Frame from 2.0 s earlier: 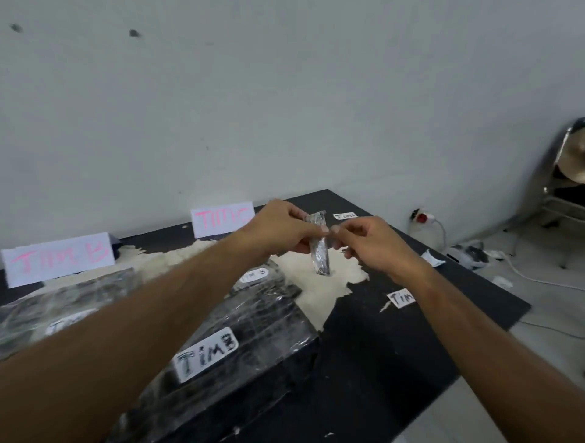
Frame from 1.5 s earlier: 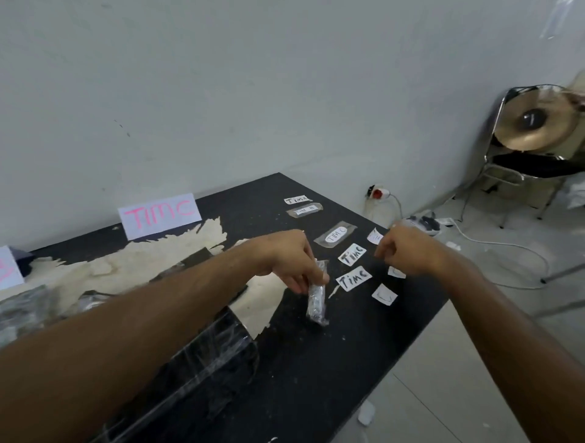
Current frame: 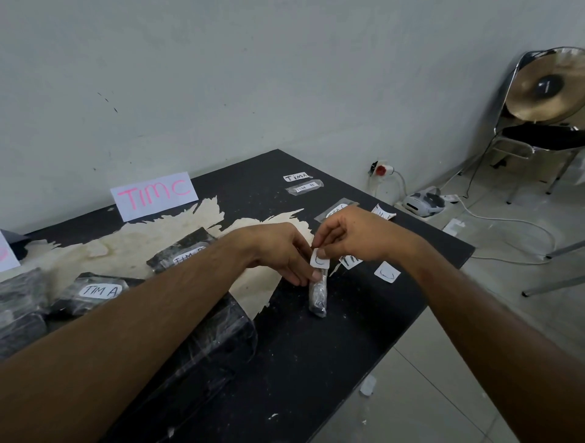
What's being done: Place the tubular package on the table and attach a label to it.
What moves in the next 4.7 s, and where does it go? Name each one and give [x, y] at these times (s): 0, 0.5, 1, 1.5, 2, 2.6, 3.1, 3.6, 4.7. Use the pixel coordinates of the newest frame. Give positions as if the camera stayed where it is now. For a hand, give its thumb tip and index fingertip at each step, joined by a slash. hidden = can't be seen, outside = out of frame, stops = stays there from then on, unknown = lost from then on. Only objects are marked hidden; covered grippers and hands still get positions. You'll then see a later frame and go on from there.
tubular plastic-wrapped package: [318, 289] [318, 288] [319, 288] [327, 287] [327, 287] [324, 287] [325, 288] [327, 287] [276, 251]
small white C label: [320, 259] [318, 263] [316, 263] [317, 265] [316, 266] [315, 265] [316, 267] [316, 267] [248, 233]
left hand: [317, 278]/[319, 270] [316, 279]/[314, 268] [317, 279]/[309, 271] [303, 260]/[307, 269] [307, 272]/[309, 271] [299, 267]/[305, 258] [305, 270]/[310, 267] [307, 270]/[310, 266] [243, 221]/[248, 223]
right hand: [316, 255]/[313, 246] [314, 261]/[312, 251] [313, 264]/[312, 245] [324, 266]/[318, 254] [324, 268]/[314, 255] [322, 267]/[310, 254] [324, 265]/[310, 259] [323, 260]/[311, 257] [248, 246]/[258, 224]

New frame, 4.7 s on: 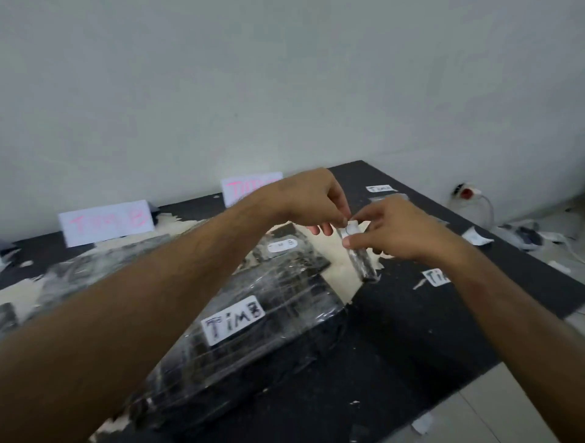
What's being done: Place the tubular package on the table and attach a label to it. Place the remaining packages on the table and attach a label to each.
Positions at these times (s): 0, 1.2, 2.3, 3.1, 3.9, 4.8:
tubular plastic-wrapped package: [359, 254] hidden hidden hidden [326, 281] [326, 281]
small white C label: [350, 230] hidden hidden hidden [319, 273] [319, 273]
white TIM C label: [437, 277] [437, 277] [437, 277] [437, 277] [441, 275] [434, 258]
left hand: [341, 220]/[344, 223] [120, 285]/[122, 284] outside outside/[69, 442] [405, 365]/[407, 351] [403, 359]/[407, 348]
right hand: [341, 243]/[349, 225] [150, 259]/[158, 247] outside outside [454, 275]/[454, 263] [460, 250]/[453, 254]

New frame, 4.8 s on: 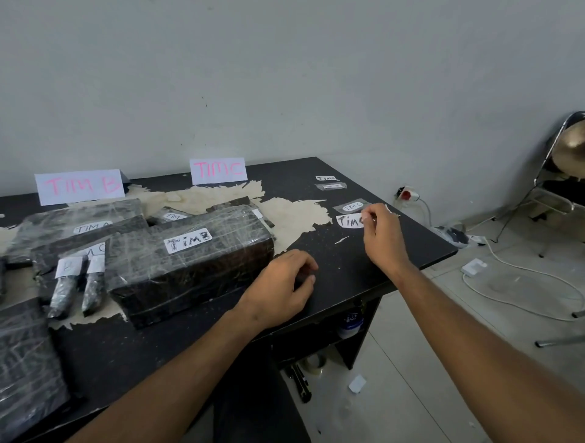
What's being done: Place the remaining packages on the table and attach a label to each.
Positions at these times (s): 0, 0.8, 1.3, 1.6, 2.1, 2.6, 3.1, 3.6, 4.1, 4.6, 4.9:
white TIM C label: [351, 221] [131, 248] outside outside outside outside outside outside outside stops
left hand: [312, 276]/[316, 269] [137, 253]/[136, 235] outside outside outside outside outside outside outside [155, 257]/[157, 261] [289, 246]/[286, 242]
right hand: [366, 213]/[362, 216] [177, 232]/[179, 230] outside outside outside outside outside outside/[1, 353] [15, 336]/[31, 324] [180, 247]/[179, 245] [302, 220]/[298, 221]

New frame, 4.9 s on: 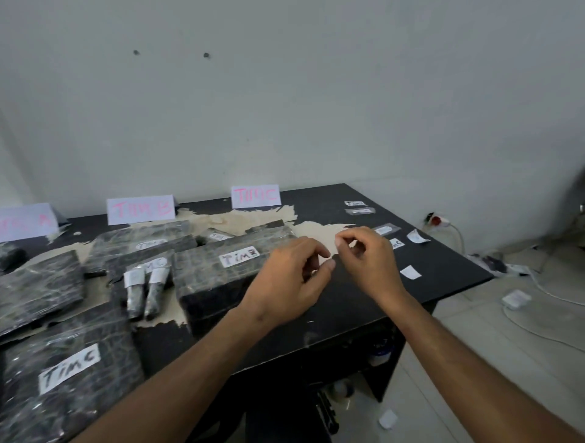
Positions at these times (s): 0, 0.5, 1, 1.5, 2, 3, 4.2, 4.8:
white TIM C label: [396, 244] [393, 244] [391, 246] [394, 241] [371, 218] [101, 238] [44, 289] [48, 288]
left hand: [331, 262]/[327, 259] [374, 266]/[371, 254] [376, 259]/[368, 250] [376, 262]/[367, 252] [364, 218]/[360, 196] [80, 248]/[84, 239] [18, 304]/[12, 305] [23, 305]/[20, 305]
right hand: [339, 241]/[335, 241] [400, 242]/[399, 240] [399, 236]/[394, 237] [404, 226]/[401, 230] [385, 210]/[381, 208] [115, 233]/[115, 233] [60, 283]/[69, 284] [68, 288]/[75, 287]

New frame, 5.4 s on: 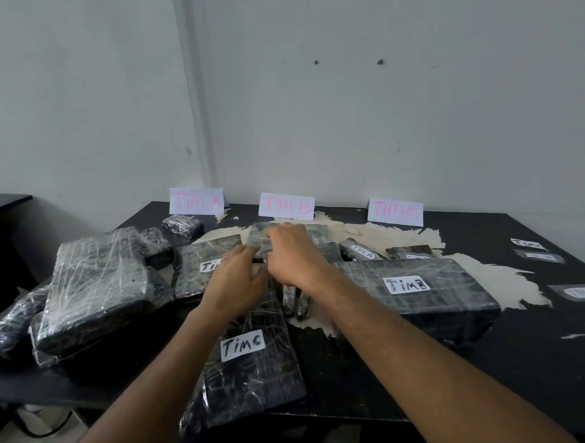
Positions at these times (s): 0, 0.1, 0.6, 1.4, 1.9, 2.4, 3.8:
white TIM A label: outside outside outside outside outside hidden [522, 248]
left hand: [263, 264]/[258, 246] [264, 268]/[246, 254] [261, 279]/[233, 257] [438, 240]/[426, 229] outside [581, 332]/[554, 314] [491, 240]/[502, 236]
right hand: [275, 251]/[271, 240] [290, 248]/[286, 238] [309, 258]/[314, 248] [436, 244]/[436, 236] outside/[582, 302] outside [524, 251]/[518, 221]

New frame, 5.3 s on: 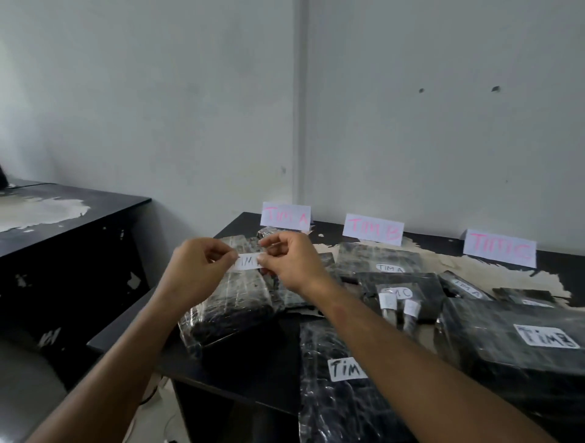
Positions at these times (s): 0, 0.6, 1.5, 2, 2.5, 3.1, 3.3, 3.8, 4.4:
white TIM A label: [248, 261] [223, 274] [222, 278] [229, 277] [329, 278] [348, 298] [341, 298] [350, 298] [350, 298]
thick black plastic-wrapped package: [233, 285] [233, 285] [233, 285] [231, 287] [329, 286] [344, 303] [338, 298] [337, 296] [349, 310]
left hand: [236, 253]/[235, 256] [215, 269]/[217, 268] [223, 283]/[222, 272] [227, 283]/[227, 271] [325, 286]/[320, 267] [337, 309]/[325, 278] [306, 311]/[296, 278] [281, 334]/[261, 285] [370, 299]/[364, 273]
right hand: [261, 258]/[262, 249] [238, 268]/[235, 260] [237, 275]/[239, 267] [244, 273]/[246, 263] [340, 277]/[341, 268] [343, 298]/[350, 280] [327, 293]/[337, 273] [288, 303]/[291, 285] [369, 280]/[371, 267]

